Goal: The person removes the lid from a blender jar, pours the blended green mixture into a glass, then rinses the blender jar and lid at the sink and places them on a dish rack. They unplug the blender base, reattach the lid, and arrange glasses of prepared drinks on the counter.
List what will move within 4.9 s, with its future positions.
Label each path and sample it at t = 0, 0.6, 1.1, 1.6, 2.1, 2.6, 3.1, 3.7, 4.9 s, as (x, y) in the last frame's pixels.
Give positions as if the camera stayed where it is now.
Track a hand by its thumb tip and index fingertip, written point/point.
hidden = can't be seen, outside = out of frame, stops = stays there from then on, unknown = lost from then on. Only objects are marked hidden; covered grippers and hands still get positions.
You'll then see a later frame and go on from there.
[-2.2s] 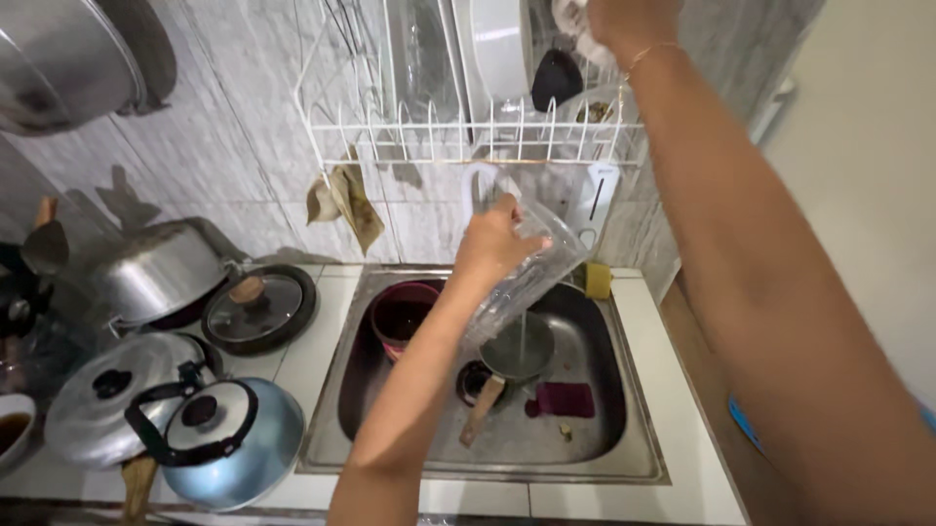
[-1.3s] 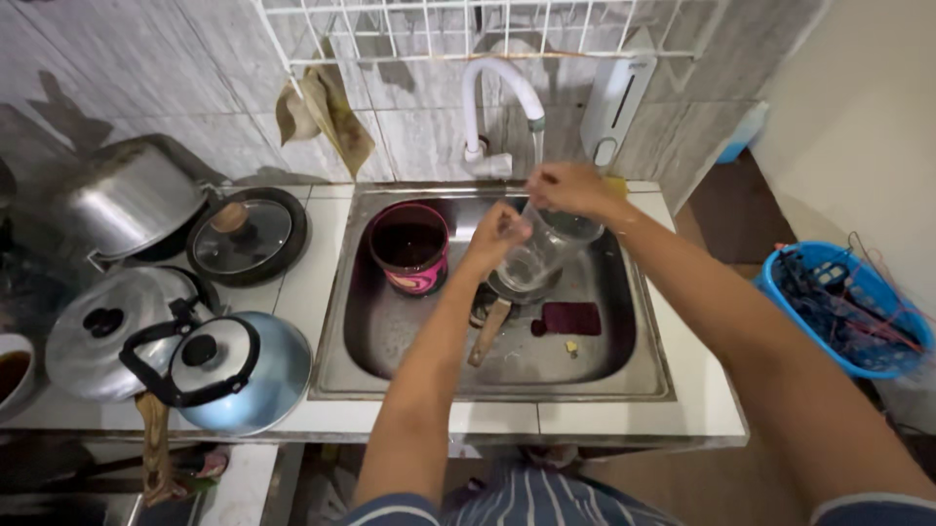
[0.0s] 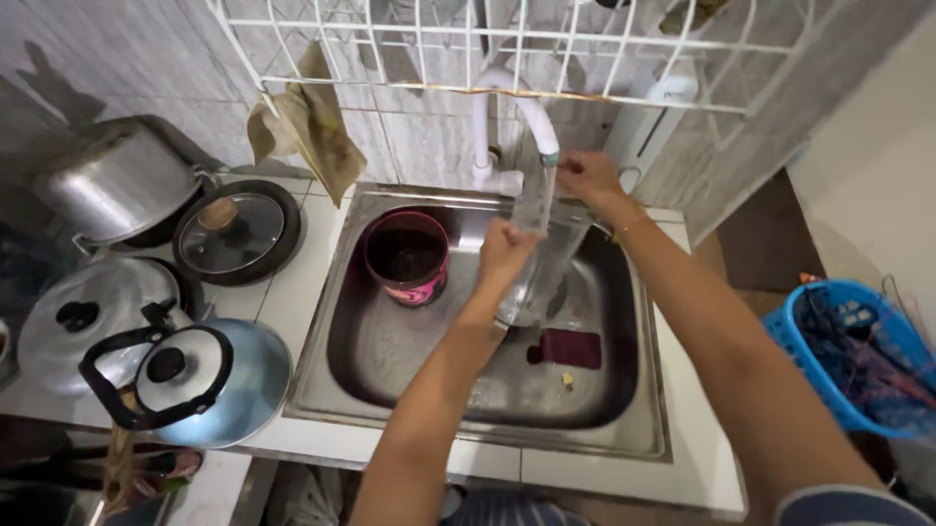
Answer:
clear plastic blender jar: (541, 260) (485, 260) (536, 248) (542, 134) outside outside hidden hidden hidden
left hand: (538, 234)/(516, 235) (427, 259)/(433, 270) (494, 288)/(526, 298) (517, 255)/(402, 211) outside outside (627, 19)/outside (508, 282)/(509, 275) unknown
right hand: (549, 181)/(550, 175) (542, 186)/(542, 191) (518, 307)/(536, 293) (563, 288)/(595, 244) outside outside outside (508, 283)/(514, 264) outside

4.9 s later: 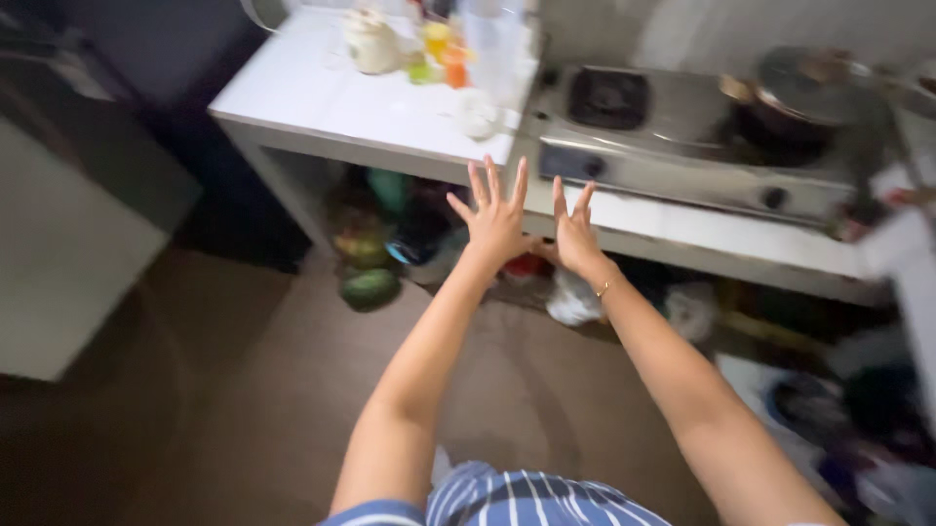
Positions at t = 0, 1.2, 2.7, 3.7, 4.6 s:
round white blender lid: (475, 114) (452, 74) outside outside outside
small white plastic spoon: hidden (461, 106) outside outside outside
left hand: (537, 245)/(521, 157) (446, 130)/(445, 114) (899, 311)/outside outside outside
right hand: (528, 251)/(561, 177) (455, 127)/(479, 99) (928, 407)/outside outside outside

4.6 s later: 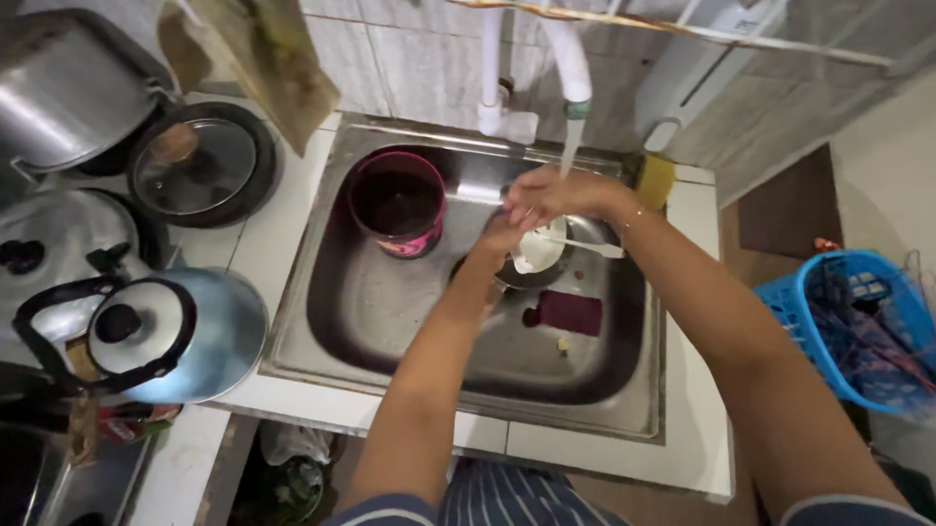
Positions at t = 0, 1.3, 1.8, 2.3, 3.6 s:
round white blender lid: (538, 243) (521, 224) (519, 212) (546, 216) (514, 216)
small white plastic spoon: (582, 245) hidden (534, 232) hidden hidden
left hand: (537, 217)/(535, 218) (521, 212)/(517, 206) (509, 228)/(511, 207) (530, 227)/(540, 207) (498, 229)/(497, 226)
right hand: (514, 196)/(514, 204) (519, 191)/(510, 205) (522, 191)/(516, 192) (530, 190)/(523, 188) (524, 191)/(522, 158)

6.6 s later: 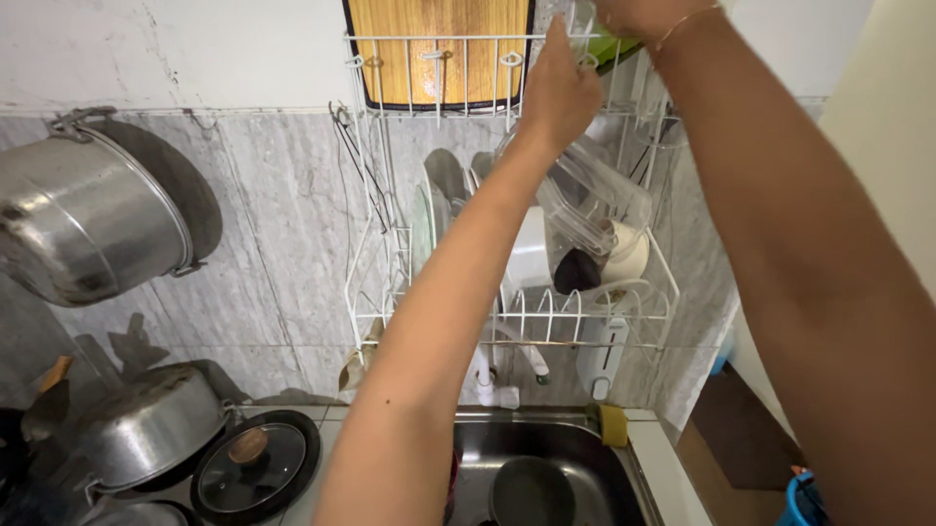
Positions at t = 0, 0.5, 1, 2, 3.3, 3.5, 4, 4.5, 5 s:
left hand: (582, 64)/(553, 9) (573, 91)/(541, 46) (553, 164)/(527, 100) unknown

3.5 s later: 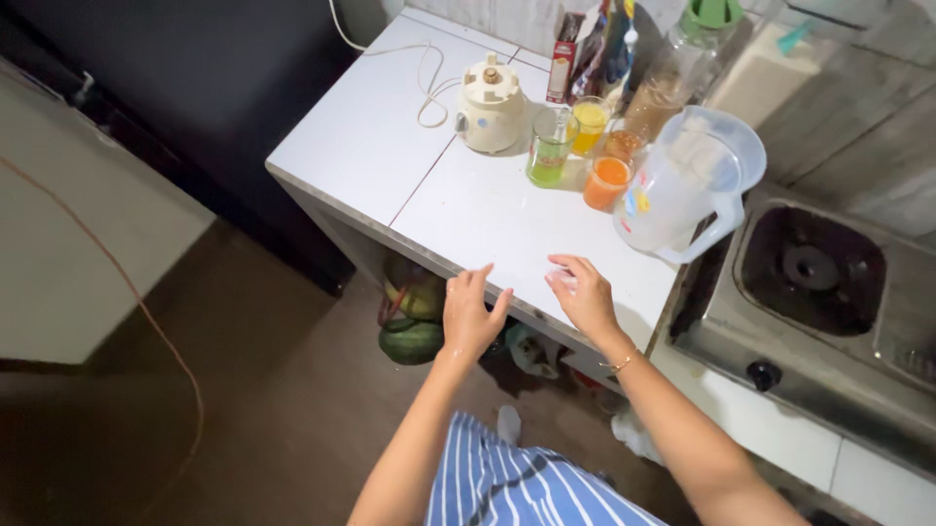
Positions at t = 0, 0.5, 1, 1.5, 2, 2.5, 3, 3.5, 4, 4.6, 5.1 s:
white blender power cord with plug: (383, 51) (383, 51) (383, 51) (383, 51) (383, 51) (383, 51) (383, 51) (383, 51) (383, 51) (343, 54) (342, 52)
left hand: (510, 291)/(491, 264) (473, 202)/(438, 152) (419, 386)/(414, 382) (395, 365)/(385, 379) (345, 150)/(336, 132) (397, 116)/(400, 106) (396, 148)/(395, 97) (393, 143)/(397, 100) (391, 146)/(400, 112) (396, 131)/(401, 99) (412, 134)/(409, 114)
right hand: (552, 267)/(552, 257) (528, 226)/(531, 229) (455, 338)/(463, 344) (442, 390)/(440, 403) (363, 218)/(374, 193) outside outside outside outside stops

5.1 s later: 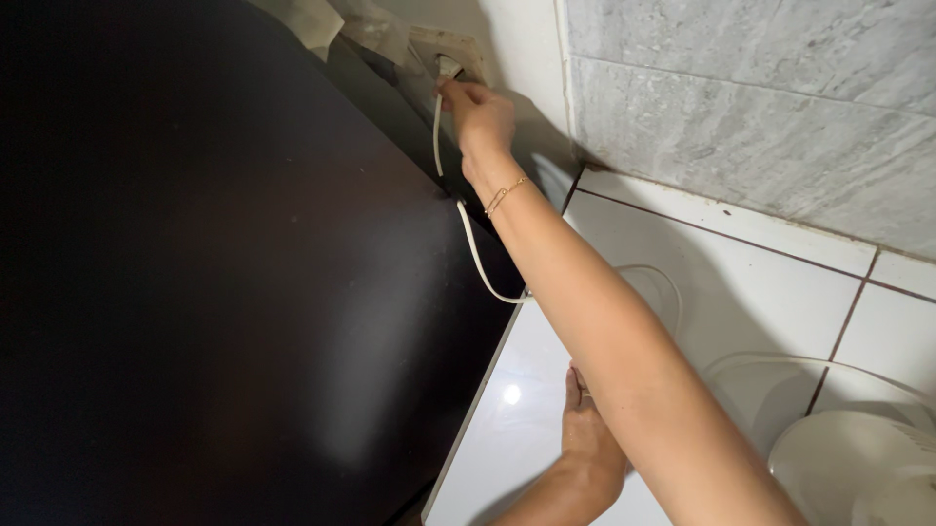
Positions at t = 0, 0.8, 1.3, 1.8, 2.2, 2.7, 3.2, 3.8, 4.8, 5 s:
white blender power cord with plug: (488, 288) (493, 286) (499, 293) (525, 311) (553, 302) outside outside outside outside outside
left hand: (634, 426)/(615, 370) (629, 410)/(638, 363) (646, 427)/(650, 361) (601, 414)/(600, 354) (600, 435)/(598, 349) (574, 443)/(584, 427) outside/(758, 463) outside outside outside
right hand: (442, 84)/(441, 92) (440, 73)/(438, 90) (427, 101)/(426, 114) (542, 107)/(562, 116) (636, 211)/(649, 200) outside unknown

